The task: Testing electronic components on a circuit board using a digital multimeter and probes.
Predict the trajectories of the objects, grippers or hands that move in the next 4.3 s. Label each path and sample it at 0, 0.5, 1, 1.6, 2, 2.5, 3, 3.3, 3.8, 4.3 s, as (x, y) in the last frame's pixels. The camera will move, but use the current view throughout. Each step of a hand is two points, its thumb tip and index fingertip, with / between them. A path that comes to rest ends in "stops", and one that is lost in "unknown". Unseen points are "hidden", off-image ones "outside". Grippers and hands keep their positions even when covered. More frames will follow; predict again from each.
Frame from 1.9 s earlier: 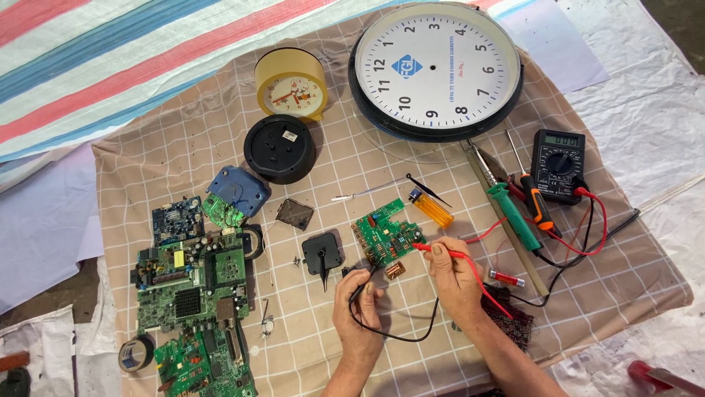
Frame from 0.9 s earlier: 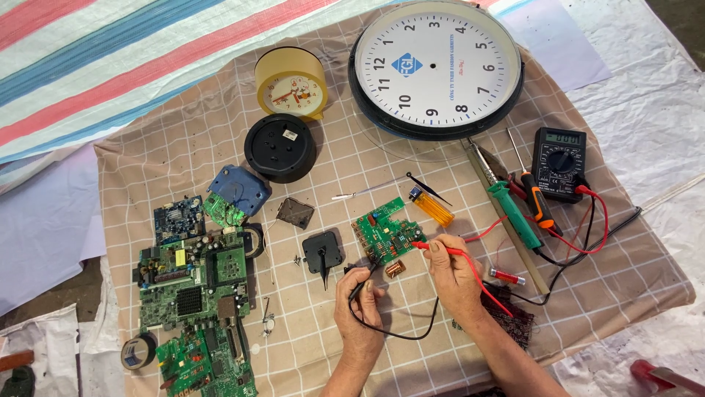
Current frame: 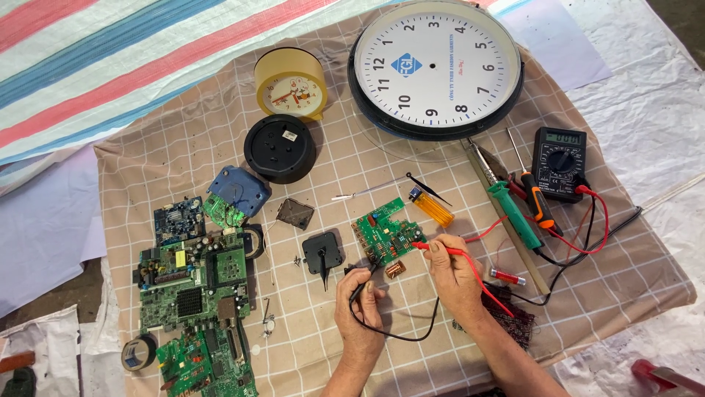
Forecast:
right hand: (434, 248)/(430, 243) (440, 250)/(429, 256) (430, 254)/(423, 258) (428, 255)/(423, 258) (429, 254)/(424, 256) (428, 255)/(423, 256) (428, 254)/(423, 255) (428, 254)/(423, 255) (441, 248)/(431, 249) (435, 250)/(429, 248)

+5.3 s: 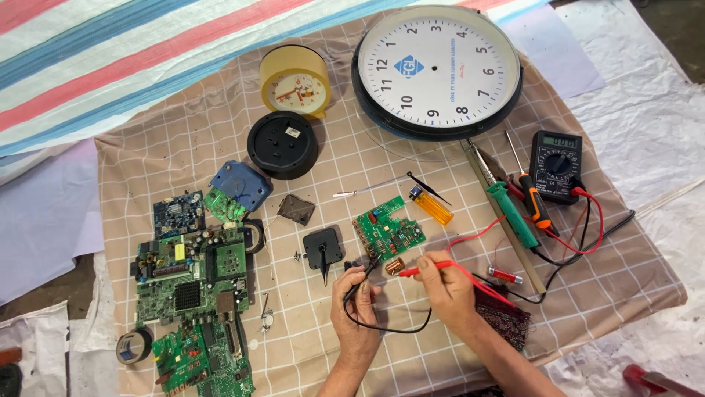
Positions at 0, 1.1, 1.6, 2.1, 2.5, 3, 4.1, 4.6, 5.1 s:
red multimeter probe: (425, 268) (425, 269) (449, 220) (445, 221) stops
black multimeter probe: (359, 281) (364, 287) (351, 264) (360, 268) stops
left hand: (363, 287)/(365, 279) (369, 290)/(368, 281) (359, 268)/(357, 258) (365, 270)/(360, 260) stops
right hand: (424, 264)/(419, 267) (424, 264)/(418, 269) (449, 210)/(441, 222) (445, 207)/(439, 220) (440, 212)/(433, 221) stops

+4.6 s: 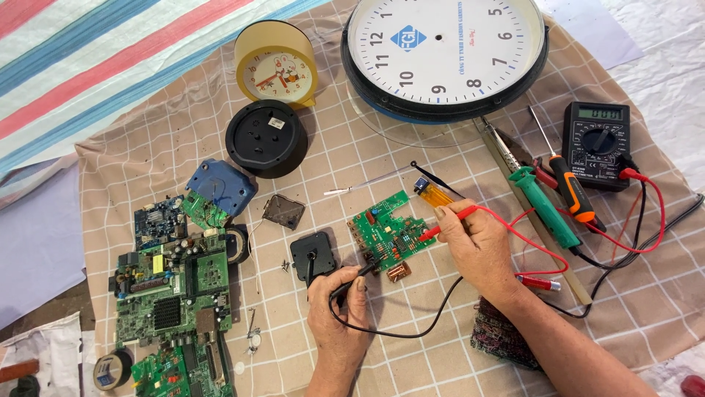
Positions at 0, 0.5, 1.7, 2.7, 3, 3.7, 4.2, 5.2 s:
red multimeter probe: (448, 223) (448, 223) (433, 241) (432, 240) (453, 224) (446, 228) (446, 228) (435, 245)
black multimeter probe: (354, 279) (354, 279) (359, 291) (359, 289) (354, 283) (355, 283) (355, 282) (357, 293)
left hand: (358, 282)/(355, 273) (358, 282)/(356, 273) (364, 291)/(362, 285) (363, 290)/(361, 284) (360, 287)/(356, 280) (363, 281)/(361, 274) (362, 280)/(360, 275) (359, 293)/(359, 289)
right hand: (441, 212)/(438, 221) (441, 211)/(437, 219) (427, 230)/(422, 241) (430, 229)/(423, 238) (453, 211)/(447, 222) (442, 218)/(438, 229) (440, 218)/(438, 229) (433, 233)/(426, 243)

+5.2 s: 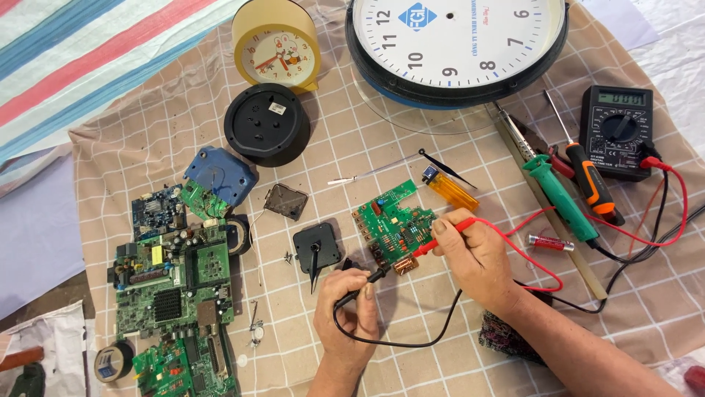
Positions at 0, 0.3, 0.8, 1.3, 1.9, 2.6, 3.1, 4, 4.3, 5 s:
red multimeter probe: (443, 237) (440, 238) (439, 237) (438, 237) (438, 237) (454, 222) (454, 221) (454, 220) (453, 227) (441, 237)
left hand: (364, 287)/(364, 283) (368, 287)/(367, 283) (369, 285)/(368, 280) (369, 284)/(367, 278) (370, 284)/(368, 279) (366, 279)/(364, 274) (367, 277)/(365, 269) (367, 275)/(365, 269) (363, 284)/(361, 280) (370, 286)/(370, 281)
right hand: (441, 225)/(433, 235) (436, 226)/(431, 239) (434, 227)/(429, 236) (433, 226)/(428, 235) (432, 225)/(427, 234) (450, 210)/(445, 223) (449, 210)/(445, 223) (447, 209)/(445, 221) (448, 217)/(442, 225) (436, 224)/(430, 236)

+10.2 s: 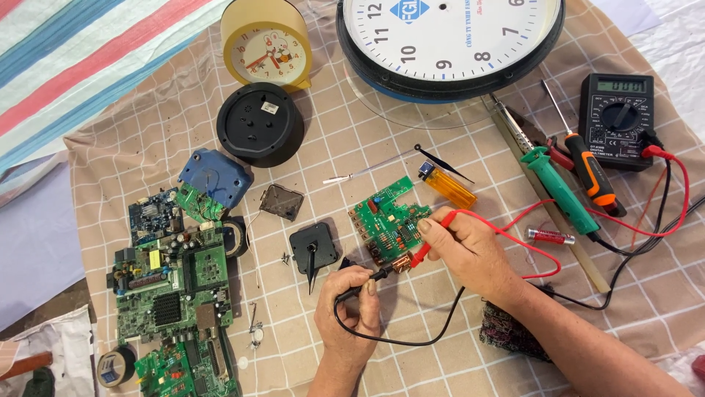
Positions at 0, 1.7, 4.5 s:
red multimeter probe: (433, 238) (442, 321) (524, 178)
black multimeter probe: (362, 285) (403, 296) (397, 217)
left hand: (367, 284)/(366, 279) (429, 306)/(399, 301) (407, 311)/(408, 308)
right hand: (424, 224)/(424, 242) (446, 351)/(434, 306) (441, 221)/(409, 209)

